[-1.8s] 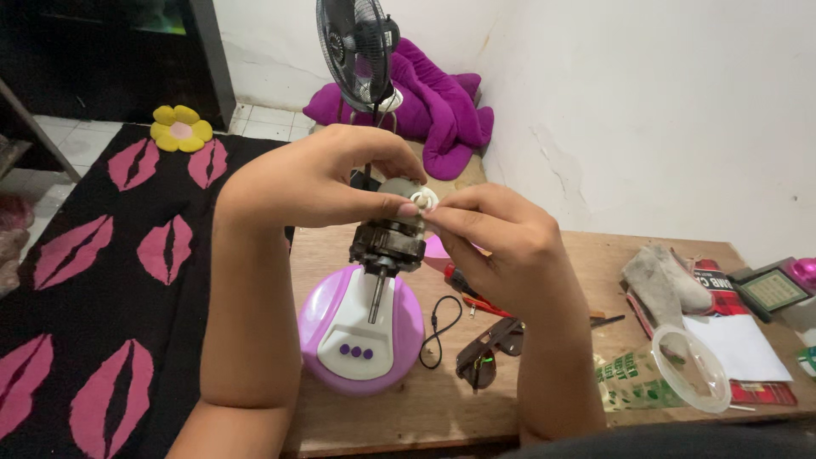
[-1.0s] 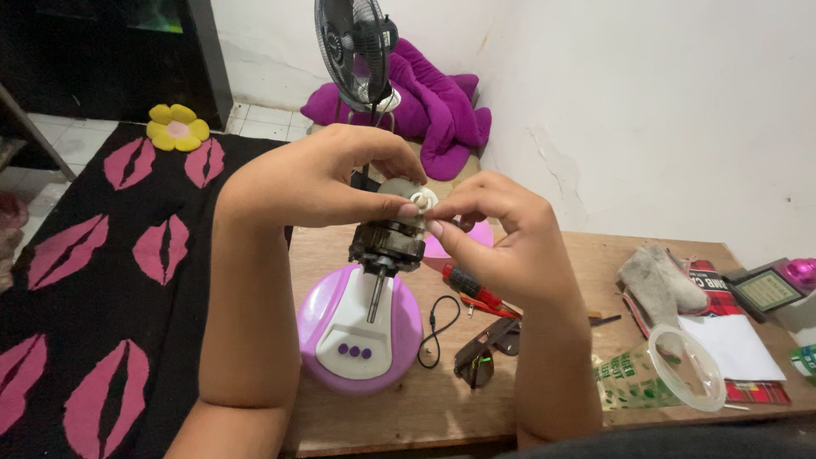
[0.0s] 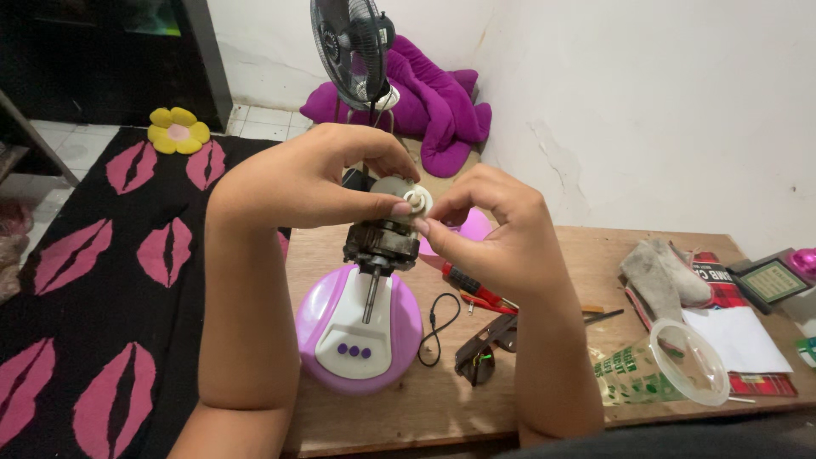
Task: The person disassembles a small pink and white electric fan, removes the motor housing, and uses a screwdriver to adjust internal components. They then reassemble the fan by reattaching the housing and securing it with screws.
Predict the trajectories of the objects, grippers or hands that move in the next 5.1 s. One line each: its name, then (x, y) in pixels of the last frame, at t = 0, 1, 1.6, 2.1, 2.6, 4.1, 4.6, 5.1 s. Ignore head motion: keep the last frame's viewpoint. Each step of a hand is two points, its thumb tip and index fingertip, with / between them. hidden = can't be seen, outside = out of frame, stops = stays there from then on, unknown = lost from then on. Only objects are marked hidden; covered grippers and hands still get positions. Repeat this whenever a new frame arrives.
left hand: (406, 214)/(413, 175) (403, 216)/(411, 178) (405, 216)/(411, 178) (402, 215)/(413, 177) (399, 216)/(412, 176) (395, 140)/(389, 142) (373, 194)/(377, 176) (365, 209)/(363, 191)
right hand: (424, 226)/(435, 218) (422, 230)/(424, 212) (424, 231)/(422, 211) (424, 230)/(424, 215) (417, 226)/(434, 215) (474, 252)/(471, 238) (388, 211)/(381, 195) (371, 212)/(375, 198)

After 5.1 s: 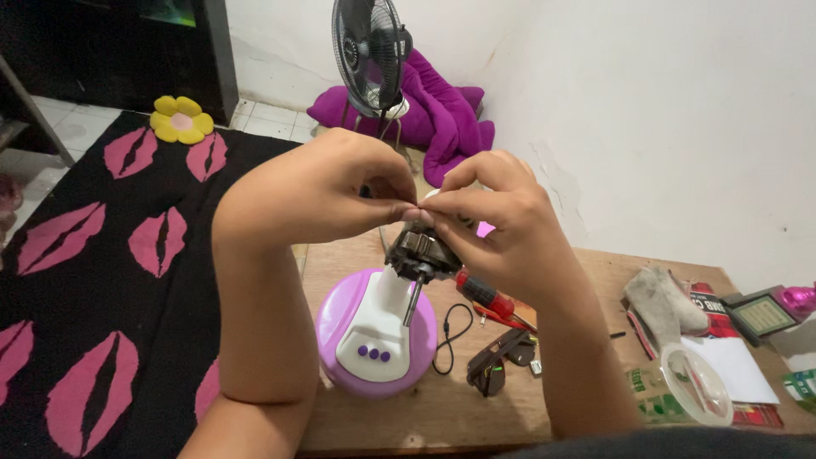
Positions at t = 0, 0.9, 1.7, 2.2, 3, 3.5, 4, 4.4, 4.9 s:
small pink and white fan: (390, 296) (398, 299) (391, 297) (374, 294) (383, 297) (397, 298) (399, 295) (400, 295) (410, 297)
left hand: (411, 218)/(409, 200) (409, 204)/(402, 201) (411, 201)/(449, 203) (407, 210)/(438, 203) (408, 213)/(443, 207) (407, 215)/(438, 207) (405, 215)/(436, 207) (403, 214)/(438, 205) (393, 214)/(433, 213)
right hand: (419, 221)/(424, 209) (432, 222)/(419, 204) (439, 217)/(424, 205) (438, 214)/(418, 200) (433, 214)/(426, 202) (437, 224)/(443, 214) (431, 222)/(445, 209) (437, 224)/(434, 209) (438, 223)/(444, 209)

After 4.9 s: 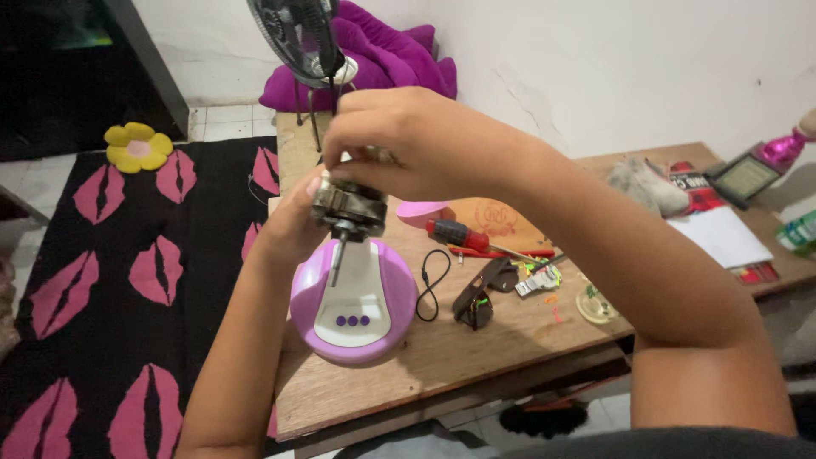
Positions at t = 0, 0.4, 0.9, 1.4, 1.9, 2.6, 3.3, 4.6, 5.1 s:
small pink and white fan: (351, 263) (362, 260) (356, 252) (334, 256) (303, 247) (275, 251) stops
red and black screwdriver: (474, 240) (474, 240) (460, 233) (566, 40) (547, 7) (528, 9) (512, 2) outside outside
left hand: (310, 182)/(362, 170) (305, 188)/(361, 172) (306, 170)/(355, 152) (355, 144)/(370, 142) (354, 147)/(370, 143) (353, 150)/(379, 135) (354, 78)/(374, 44) (394, 69)/outside (394, 33)/outside
right hand: (339, 178)/(339, 162) (312, 188)/(352, 156) (452, 252)/(443, 222) (563, 60)/outside (588, 15)/outside outside outside outside outside

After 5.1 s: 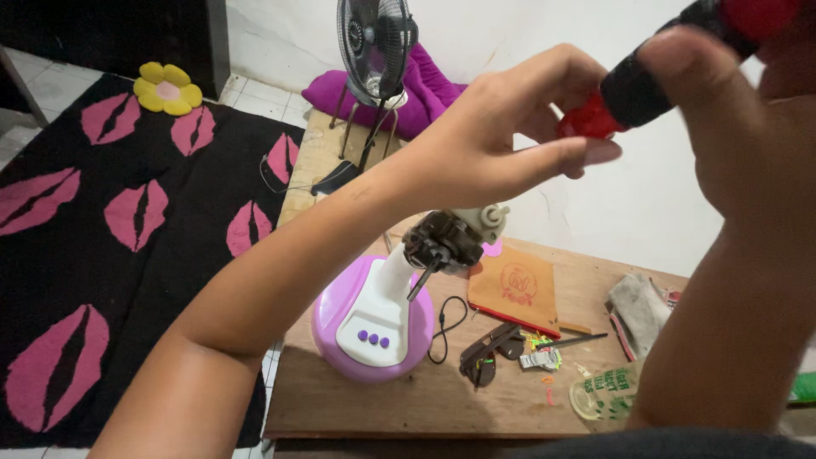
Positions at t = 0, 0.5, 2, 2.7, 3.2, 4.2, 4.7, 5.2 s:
small pink and white fan: (398, 278) (396, 280) (396, 288) (416, 290) (421, 286) stops
red and black screwdriver: (615, 105) (614, 111) (506, 80) (499, 89) (508, 101) (520, 119) (513, 121) (515, 124)
left hand: (601, 148)/(612, 95) (488, 229)/(498, 209) (445, 212)/(423, 182) (437, 208)/(416, 180) stops
right hand: (682, 81)/(709, 54) (707, 73)/(703, 54) (548, 42)/(565, 40) (520, 75)/(523, 26) unknown

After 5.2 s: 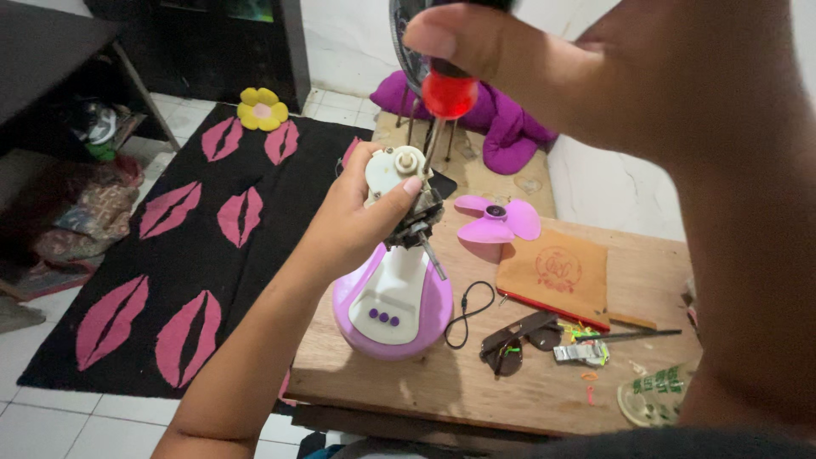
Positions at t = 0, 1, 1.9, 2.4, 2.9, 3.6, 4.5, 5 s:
small pink and white fan: (399, 260) (371, 259) (362, 262) (358, 262) (358, 263) (359, 260) (356, 260) (368, 266)
red and black screwdriver: (451, 84) (460, 94) (410, 122) (401, 122) (354, 116) (354, 111) (385, 127) (406, 123)
left hand: (415, 185)/(405, 161) (412, 252)/(416, 160) (408, 254)/(417, 162) (405, 254)/(414, 163) (404, 253)/(413, 165) (406, 253)/(413, 163) (407, 251)/(413, 164) (415, 276)/(412, 167)
right hand: (524, 51)/(536, 21) (493, 82)/(526, 42) (449, 100)/(495, 56) (421, 88)/(469, 39) (375, 58)/(405, 15) outside/(382, 32) (430, 72)/(461, 31) (455, 57)/outside

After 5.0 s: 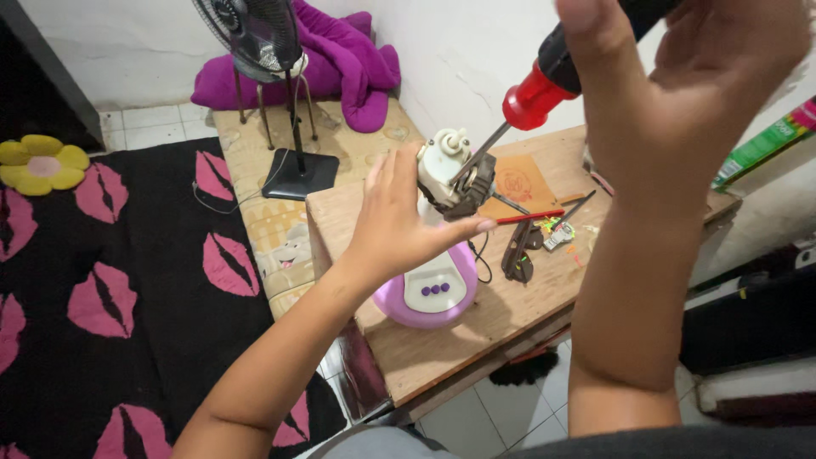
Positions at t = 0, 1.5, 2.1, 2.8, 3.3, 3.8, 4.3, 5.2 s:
red and black screwdriver: (543, 89) (571, 106) (606, 174) (674, 222) (518, 231) (456, 245) (455, 253) (451, 255)
left hand: (484, 230)/(430, 142) (423, 209)/(411, 193) (429, 218)/(415, 205) (420, 207)/(422, 189) (429, 221)/(417, 210) (423, 209)/(421, 184) (403, 179)/(412, 166) (447, 166)/(446, 155)
right hand: (623, 21)/outside (633, 76)/outside (634, 165)/(722, 99) (709, 184)/(753, 195) (482, 246)/(492, 222) (420, 272)/(450, 233) (418, 279)/(445, 245) (414, 278)/(446, 245)

